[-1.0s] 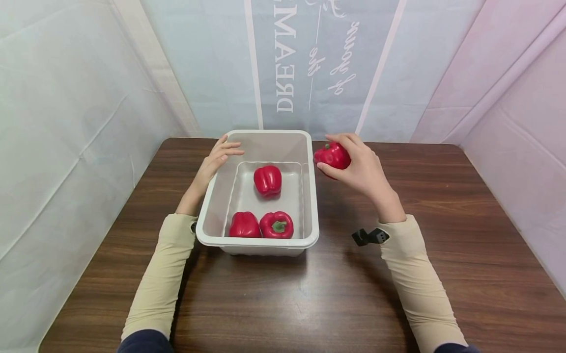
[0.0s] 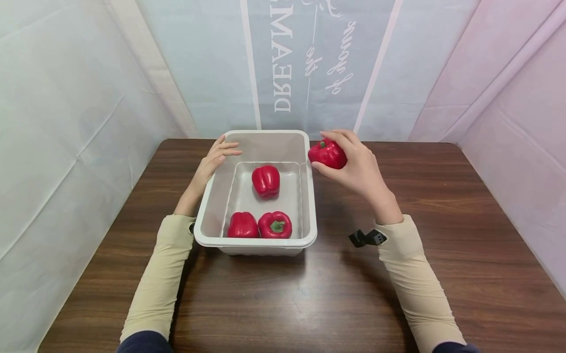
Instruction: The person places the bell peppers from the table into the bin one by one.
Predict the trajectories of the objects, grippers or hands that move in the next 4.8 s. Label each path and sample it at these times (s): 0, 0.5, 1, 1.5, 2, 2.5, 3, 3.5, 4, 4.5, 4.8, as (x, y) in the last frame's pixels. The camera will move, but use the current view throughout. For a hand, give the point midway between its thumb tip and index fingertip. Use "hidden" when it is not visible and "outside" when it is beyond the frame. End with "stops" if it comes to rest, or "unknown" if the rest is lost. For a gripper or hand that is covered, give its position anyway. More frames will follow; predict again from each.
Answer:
red bell pepper: (327, 154) (326, 155) (325, 155) (322, 155) (320, 155) (314, 150) (308, 149) (302, 150) (296, 150) (291, 153) (288, 155)
right hand: (322, 149) (321, 150) (319, 150) (316, 150) (315, 149) (309, 145) (302, 143) (295, 144) (290, 145) (284, 147) (281, 149)

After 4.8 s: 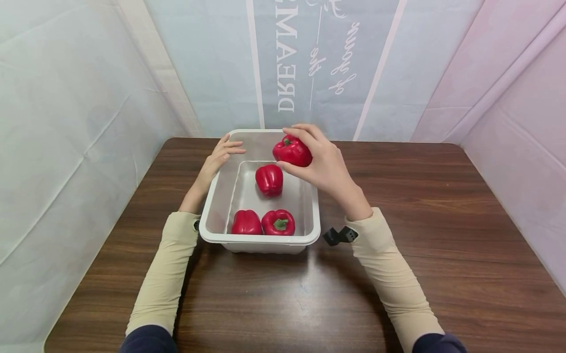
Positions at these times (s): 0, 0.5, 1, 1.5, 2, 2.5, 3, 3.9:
red bell pepper: (293, 152) (288, 155) (287, 157) (278, 199) stops
left hand: (236, 154) (237, 153) (237, 153) (238, 154) (239, 155) (240, 153) (238, 147) (240, 138)
right hand: (286, 147) (281, 151) (279, 153) (282, 150) (284, 153) (286, 155) (288, 155) (301, 147)

